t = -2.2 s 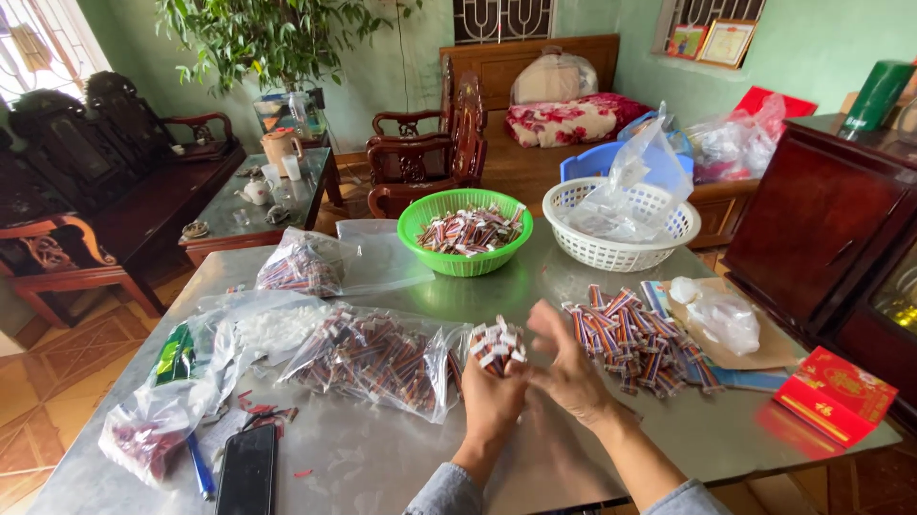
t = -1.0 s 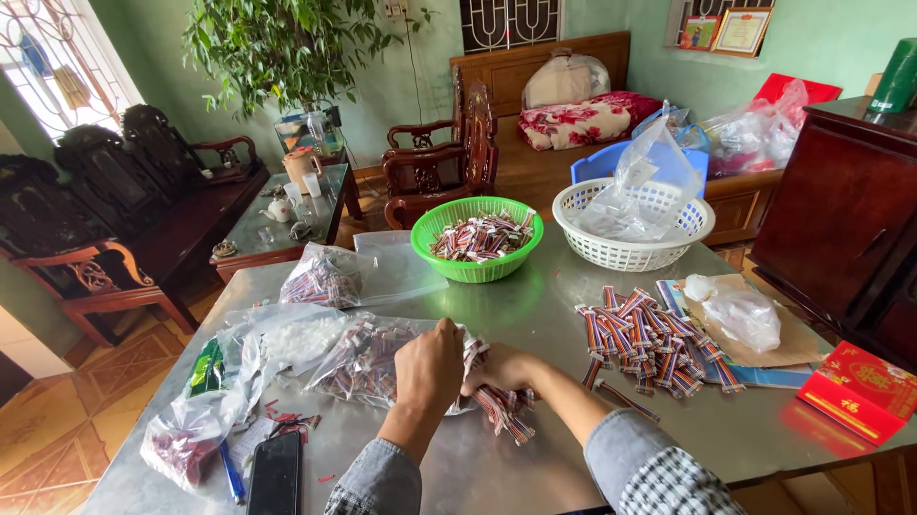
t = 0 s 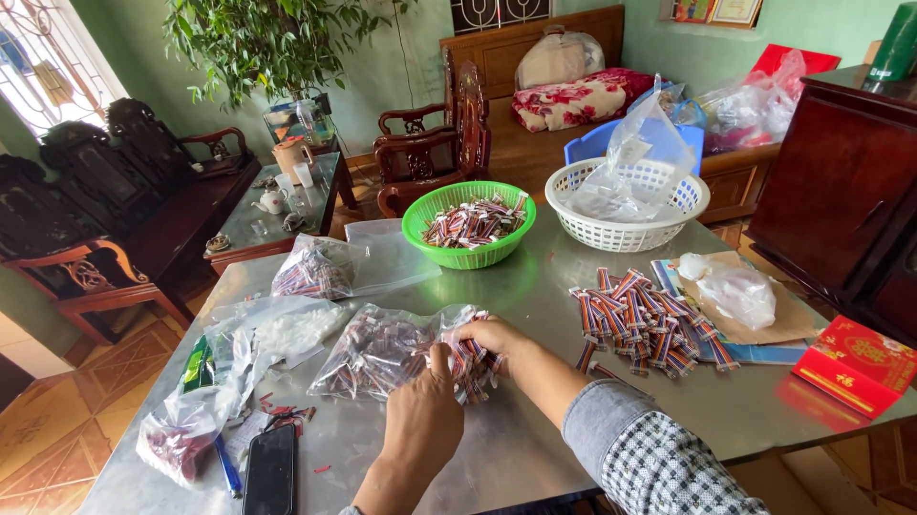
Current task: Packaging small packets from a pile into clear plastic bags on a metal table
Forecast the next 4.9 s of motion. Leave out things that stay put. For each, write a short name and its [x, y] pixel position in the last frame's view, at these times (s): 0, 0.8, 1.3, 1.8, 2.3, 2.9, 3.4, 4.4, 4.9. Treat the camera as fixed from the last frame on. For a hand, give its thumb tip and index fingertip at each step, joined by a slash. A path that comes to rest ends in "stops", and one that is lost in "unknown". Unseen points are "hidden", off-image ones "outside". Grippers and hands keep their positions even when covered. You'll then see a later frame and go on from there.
clear zip bag of packets: [384, 352] [399, 352] [397, 353] [392, 345] [393, 344] [389, 341] [405, 314] [420, 318] [447, 341]
bundle of striped packets: [473, 363] [459, 342] [455, 342] [455, 336] [454, 335] hidden hidden hidden hidden
striped packet with white ends: hidden hidden hidden hidden hidden hidden [471, 403] [471, 403] [432, 413]
striped packet with white ends: hidden hidden hidden hidden hidden hidden [446, 366] [493, 374] hidden
left hand: [438, 402]/[445, 359] [451, 389]/[455, 377] [455, 381]/[473, 361] [434, 380]/[456, 372] [441, 378]/[462, 368] [428, 373]/[441, 376] [380, 314]/[399, 314] [382, 292]/[389, 277] [412, 335]/[424, 316]
right hand: [443, 339]/[448, 343] [448, 329]/[461, 330] [467, 321]/[476, 325] [478, 282]/[451, 311] [488, 283]/[440, 323] [479, 331]/[494, 322] [470, 283]/[470, 301] [497, 367]/[492, 362] [504, 425]/[502, 423]

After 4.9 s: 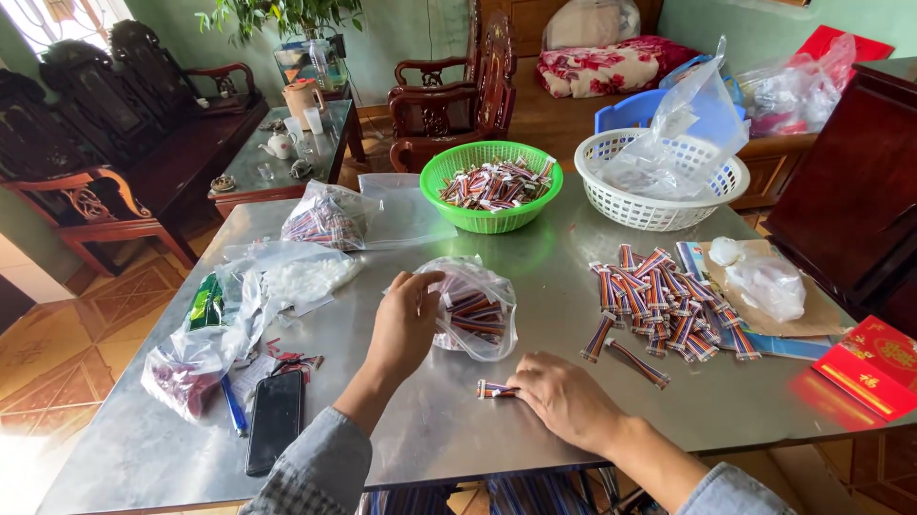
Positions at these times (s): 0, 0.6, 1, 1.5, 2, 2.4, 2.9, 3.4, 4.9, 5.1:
clear zip bag of packets: [466, 306] [465, 292] [478, 284] [481, 278] [485, 284] [454, 284] stops
bundle of striped packets: hidden hidden hidden hidden hidden hidden hidden [562, 292] [534, 265] [550, 278]
striped packet with white ends: [500, 389] [512, 390] [531, 328] hidden hidden hidden hidden hidden hidden hidden
left hand: [431, 297]/[445, 278] [448, 306]/[455, 279] [458, 322]/[475, 285] [510, 353]/[504, 318] [483, 335]/[474, 336] [486, 341]/[478, 317] [553, 337]/[541, 325] [561, 299]/[542, 309] [563, 272]/[556, 266] [591, 286]/[567, 290]
right hand: [517, 395]/[516, 393] [528, 396]/[529, 399] [495, 331]/[498, 344] [498, 308]/[489, 318] [508, 328]/[511, 305] [617, 280]/[670, 281] [580, 313]/[611, 285] [561, 315]/[591, 297] [605, 325]/[611, 332] [592, 330]/[584, 330]

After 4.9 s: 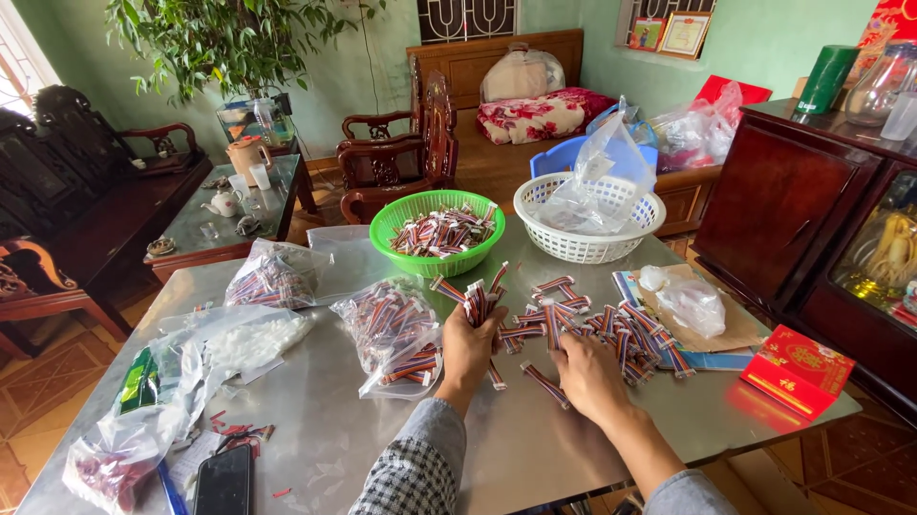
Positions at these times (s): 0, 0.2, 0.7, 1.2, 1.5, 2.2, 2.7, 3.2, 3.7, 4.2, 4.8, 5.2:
bundle of striped packets: [477, 306] [494, 316] [505, 341] [512, 343] [488, 331] [488, 331] [493, 357] [464, 334] [437, 349] [469, 380] [469, 381] [474, 360]
left hand: [504, 310]/[498, 305] [530, 321]/[510, 327] [524, 356]/[508, 353] [523, 362]/[507, 348] [514, 344]/[500, 349] [522, 319]/[516, 332] [507, 354]/[499, 344] [490, 319]/[484, 328] [467, 348]/[460, 358] [498, 374]/[492, 388] [498, 358]/[491, 374] [484, 348]/[486, 349]
right hand: [550, 356]/[557, 362] [538, 363]/[531, 363] [499, 318]/[511, 302] [588, 272]/[575, 275] [559, 299]/[554, 305] [516, 332]/[508, 333] [495, 338]/[491, 312] [505, 358]/[522, 336] [564, 353]/[566, 361] [564, 362]/[565, 361] [518, 363]/[521, 361] [493, 354]/[496, 362]

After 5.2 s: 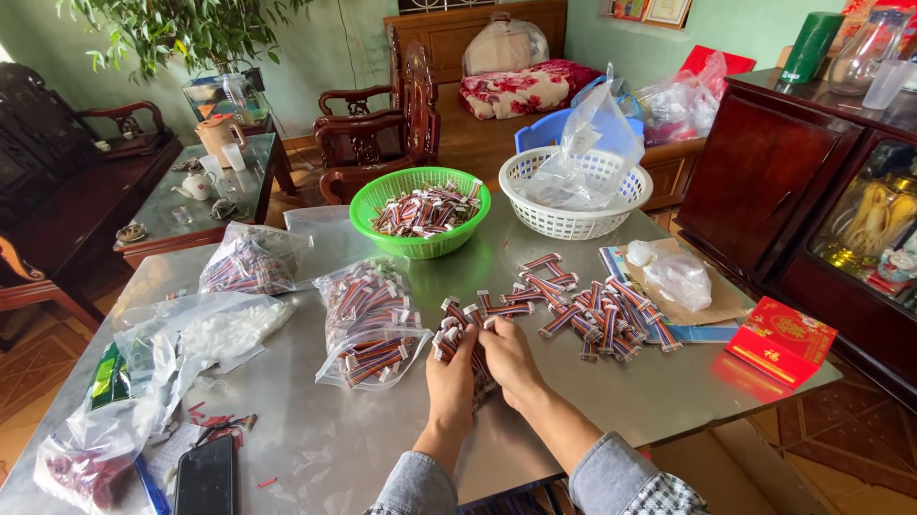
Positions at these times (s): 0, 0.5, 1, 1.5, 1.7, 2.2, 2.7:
left hand: [471, 328]/[473, 329] [475, 342]/[467, 331] [470, 355]/[465, 347] [475, 339]/[464, 342] stops
right hand: [481, 334]/[483, 342] [457, 301]/[437, 309] [536, 307]/[528, 239] [542, 291]/[545, 271] [538, 271]/[539, 271] [531, 258]/[558, 250] [509, 292]/[522, 285]

